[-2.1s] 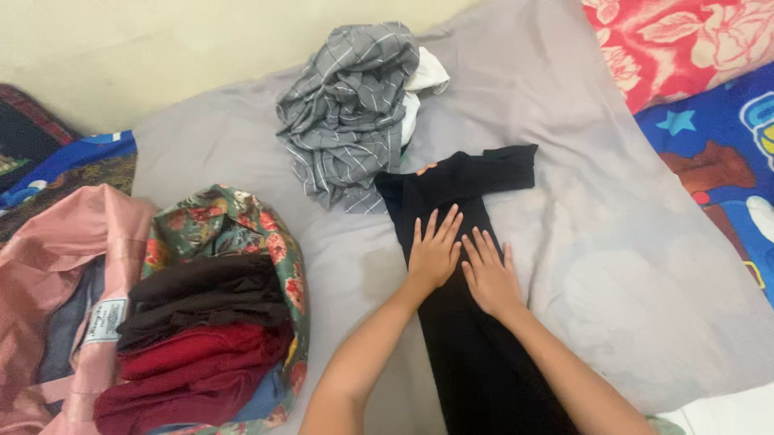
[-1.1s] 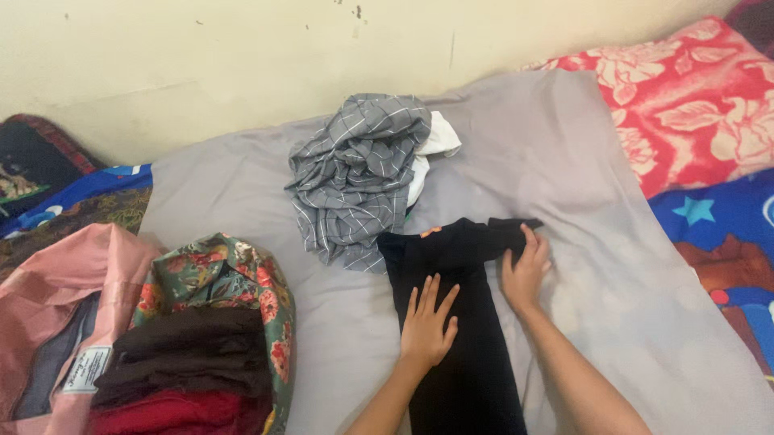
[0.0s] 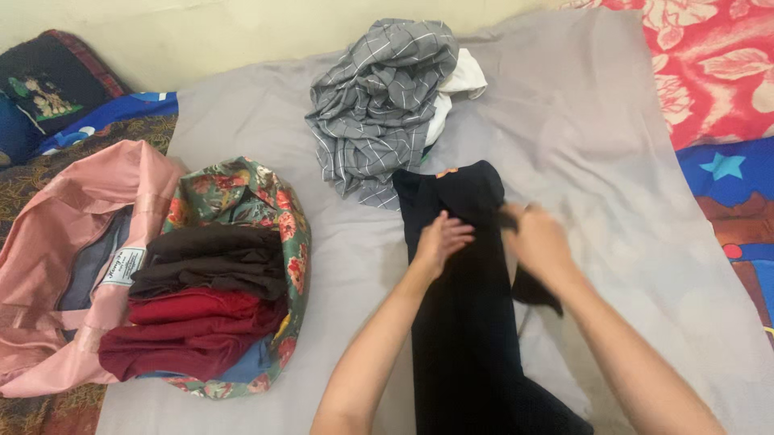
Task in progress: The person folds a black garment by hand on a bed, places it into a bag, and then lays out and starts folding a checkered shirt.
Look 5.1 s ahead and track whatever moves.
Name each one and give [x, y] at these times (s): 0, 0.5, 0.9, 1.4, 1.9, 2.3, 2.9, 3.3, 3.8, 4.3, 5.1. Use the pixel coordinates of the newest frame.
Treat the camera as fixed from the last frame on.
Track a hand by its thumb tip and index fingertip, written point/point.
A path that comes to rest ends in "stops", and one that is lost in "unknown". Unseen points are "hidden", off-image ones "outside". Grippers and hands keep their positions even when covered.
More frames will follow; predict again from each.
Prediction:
black garment: [466, 308] [461, 310] [465, 311] [466, 308] [463, 305] [463, 309] [451, 337] [454, 338] [452, 337] [439, 334] [435, 321]
left hand: [444, 212]/[460, 219] [437, 241]/[441, 239] [445, 255]/[451, 250] [443, 267]/[426, 266] [427, 256]/[410, 244] [455, 243]/[453, 217] [462, 288]/[476, 263] [468, 313]/[483, 289] [475, 383]/[482, 375] [474, 378]/[476, 381] [503, 373]/[516, 364]
right hand: [508, 231]/[504, 208] [461, 278]/[474, 282] [487, 197]/[488, 201] [478, 175]/[479, 168] [468, 221]/[479, 221] [468, 232]/[475, 215] [476, 302]/[474, 287] [486, 332]/[476, 312] [507, 392]/[496, 374] outside outside

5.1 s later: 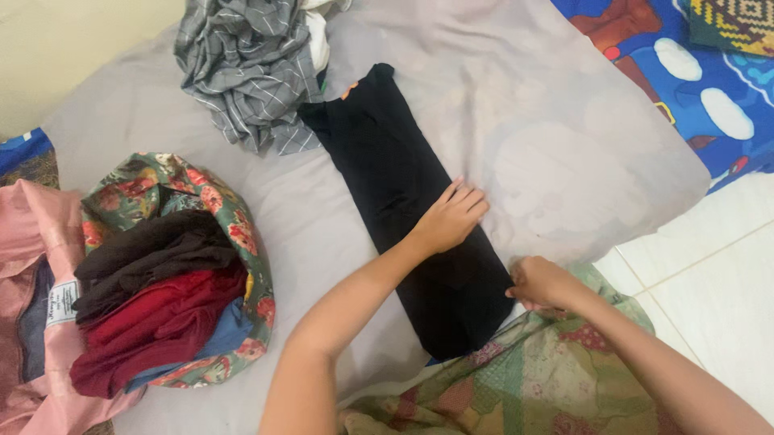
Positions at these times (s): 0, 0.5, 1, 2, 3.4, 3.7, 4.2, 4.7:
black garment: [409, 213] [412, 212] [412, 212] [420, 206] [416, 200] [413, 186] [402, 164] [402, 170]
left hand: [479, 218]/[486, 203] [446, 196]/[443, 160] [413, 171]/[410, 149] [393, 165]/[379, 149] [431, 308]/[459, 287] [424, 272]/[446, 261] [390, 214]/[404, 217] [402, 230]/[388, 227]
right hand: [505, 289]/[520, 288] [447, 278]/[462, 228] [467, 261]/[471, 239] [451, 252]/[473, 263] [508, 267]/[459, 265] [502, 237]/[470, 238] [459, 183]/[468, 191] [455, 186]/[455, 167]

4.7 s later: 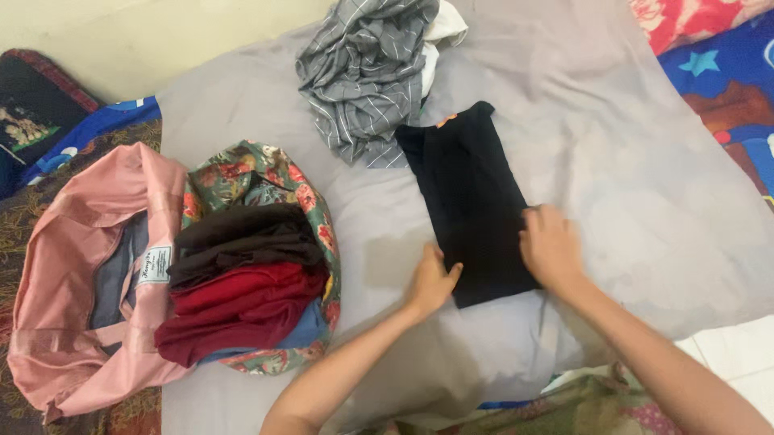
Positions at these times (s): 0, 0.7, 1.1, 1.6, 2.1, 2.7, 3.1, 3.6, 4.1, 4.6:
black garment: [472, 208] [481, 215] [488, 212] [488, 212] [487, 209] [501, 229] [494, 218] [484, 203] stops
left hand: [458, 266]/[443, 259] [463, 232]/[460, 221] [486, 249]/[472, 218] [496, 260]/[478, 228] [496, 309]/[487, 252] [506, 339]/[505, 283] [488, 299]/[490, 278] [437, 201]/[433, 211] [450, 211]/[431, 201] [478, 224]/[454, 200]
right hand: [524, 234]/[528, 216] [497, 244]/[484, 212] [497, 239]/[488, 205] [507, 276]/[491, 231] [534, 300]/[503, 252] [559, 325]/[524, 283] [553, 280]/[552, 272] [492, 188]/[496, 182] [497, 181]/[499, 169] [485, 225]/[489, 191]

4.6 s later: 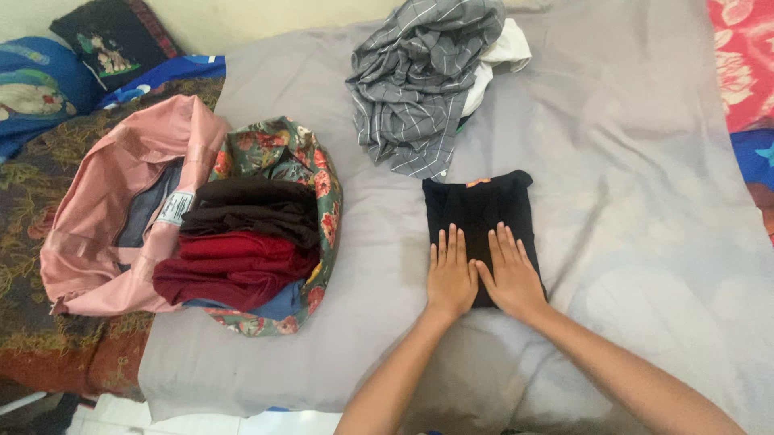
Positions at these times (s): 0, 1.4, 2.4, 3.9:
black garment: [481, 239] [487, 285] [476, 260] [480, 248]
left hand: [473, 261]/[457, 231] [460, 310]/[460, 292] [437, 246]/[422, 237] [436, 219]/[434, 218]
right hand: [479, 265]/[494, 233] [527, 295]/[509, 278] [518, 244]/[515, 230] [507, 231]/[504, 235]

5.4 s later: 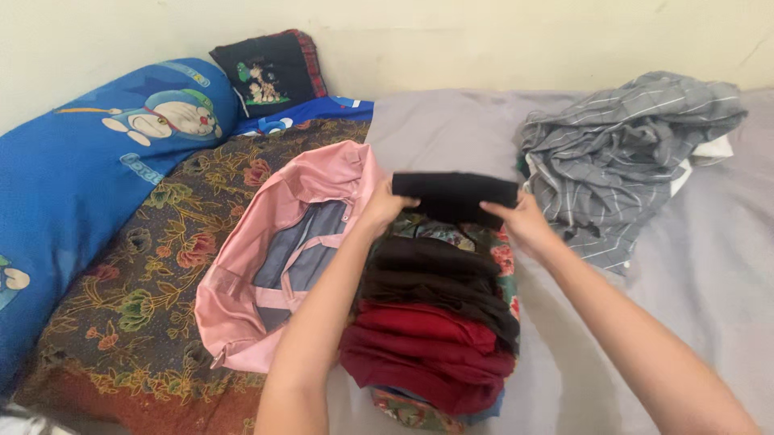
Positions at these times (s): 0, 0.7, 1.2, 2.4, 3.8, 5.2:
black garment: [455, 198] [432, 242] [440, 240] [431, 260] [452, 275] [443, 280]
gray checkered shirt: [614, 163] [614, 163] [614, 163] [614, 163] [614, 163] [589, 206]
left hand: [419, 204]/[417, 183] [385, 249]/[397, 231] [425, 199]/[417, 202] [425, 241]/[427, 237] [434, 246]/[429, 237] [618, 183]/[604, 142]
right hand: [482, 206]/[482, 198] [471, 266]/[462, 247] [456, 208]/[453, 214] [435, 244]/[436, 243] [463, 281]/[459, 258] [646, 178]/[669, 136]

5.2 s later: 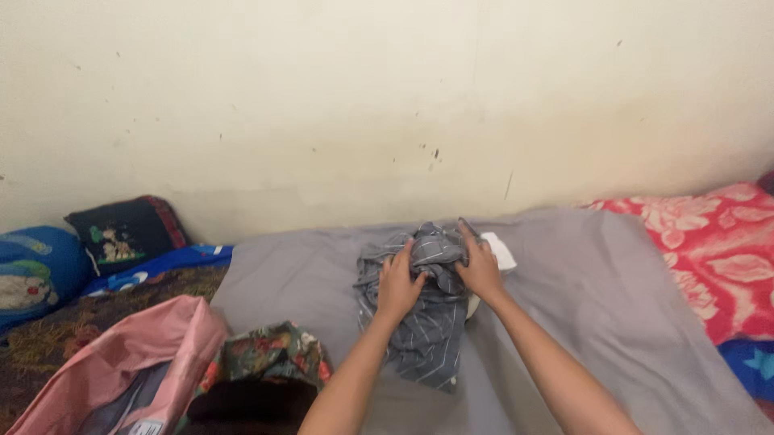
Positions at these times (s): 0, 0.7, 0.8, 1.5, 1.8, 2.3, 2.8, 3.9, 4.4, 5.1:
gray checkered shirt: [421, 296] [420, 319] [424, 332] [428, 403] [435, 399] [433, 415] outside [495, 431] [510, 406] [515, 419]
left hand: [426, 275]/[408, 242] [434, 385]/[443, 346] [439, 407]/[449, 370] [462, 429]/[466, 400] [425, 408]/[418, 377] [425, 429]/[419, 414] outside [476, 400]/[472, 373] [385, 386]/[386, 367] outside/[456, 402]
right hand: [456, 267]/[463, 231] [471, 394]/[452, 364] [481, 417]/[460, 385] [487, 431]/[491, 394] [480, 421]/[483, 386] [492, 426]/[494, 397] [490, 398]/[474, 379] outside [612, 422]/[603, 413] [484, 421]/[482, 380]

